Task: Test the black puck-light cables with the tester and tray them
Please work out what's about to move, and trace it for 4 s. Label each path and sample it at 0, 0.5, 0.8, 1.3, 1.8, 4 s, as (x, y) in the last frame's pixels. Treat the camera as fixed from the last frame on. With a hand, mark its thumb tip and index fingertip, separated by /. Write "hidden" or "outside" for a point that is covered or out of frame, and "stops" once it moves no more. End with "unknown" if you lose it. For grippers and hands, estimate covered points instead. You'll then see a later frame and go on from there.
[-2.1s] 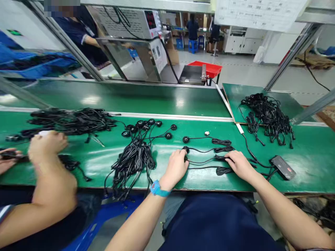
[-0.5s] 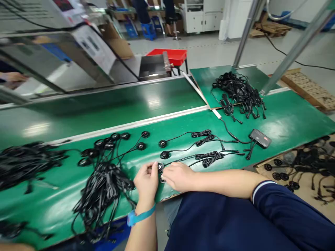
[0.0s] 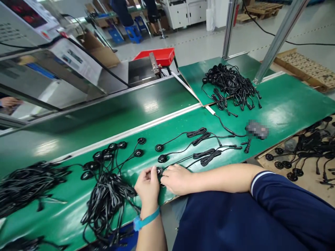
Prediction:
black puck-light cable: (202, 139) (201, 137) (198, 136) (194, 138) stops
left hand: (155, 167)/(154, 169) (167, 158)/(164, 152) (162, 155)/(161, 156) (177, 152)/(174, 149) (238, 149)/(236, 149) (173, 183)/(163, 176)
right hand: (164, 187)/(166, 183) (208, 132)/(211, 129) (201, 130)/(206, 130) (226, 136)/(227, 136) (244, 148)/(243, 146) (259, 150)/(263, 142)

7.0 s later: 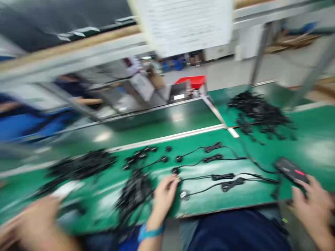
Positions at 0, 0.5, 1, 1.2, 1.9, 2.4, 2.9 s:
black puck-light cable: (232, 184) (232, 184) (228, 186) (225, 190) (221, 191) (217, 189) (212, 188)
left hand: (178, 183)/(178, 182) (211, 179)/(211, 176) (266, 187)/(262, 188) (264, 190)/(258, 190) (253, 192)/(251, 189) (257, 176)/(255, 178) (262, 178)/(259, 179)

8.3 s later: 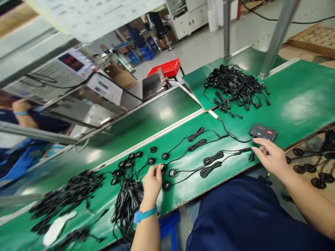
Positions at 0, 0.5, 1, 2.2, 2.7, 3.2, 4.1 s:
black puck-light cable: (197, 145) (197, 145) (197, 145) (207, 148) (210, 145) stops
small white square piece: (161, 167) (158, 168) (170, 166) stops
left hand: (160, 167)/(160, 168) (161, 167)/(163, 167) (200, 158)/(200, 153) (243, 148)/(242, 149) (244, 147)/(243, 147) (239, 153)/(236, 149) (177, 165)/(173, 162)
right hand: (255, 148)/(254, 142) (248, 151)/(247, 146) (248, 150)/(247, 148) (249, 147)/(244, 146) unknown

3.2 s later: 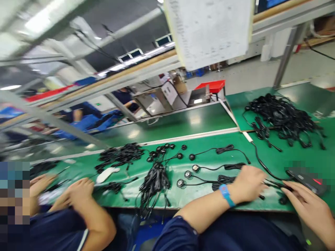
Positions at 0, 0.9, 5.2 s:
black tester box with leads: (307, 180) (305, 178) (300, 175)
left hand: (268, 187)/(264, 181) (198, 170)/(195, 165) (201, 155)/(200, 151)
right hand: (283, 191)/(281, 183) (305, 197)/(313, 191) unknown

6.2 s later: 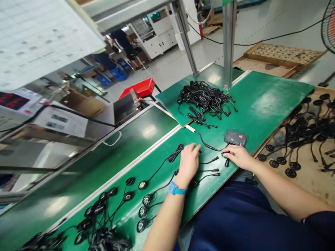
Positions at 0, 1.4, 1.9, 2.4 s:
black puck-light cable: (175, 153) (190, 159) (191, 157) (192, 156)
left hand: (199, 154)/(203, 148) (222, 154)/(222, 155) (222, 156)/(227, 157) (164, 171)/(154, 166)

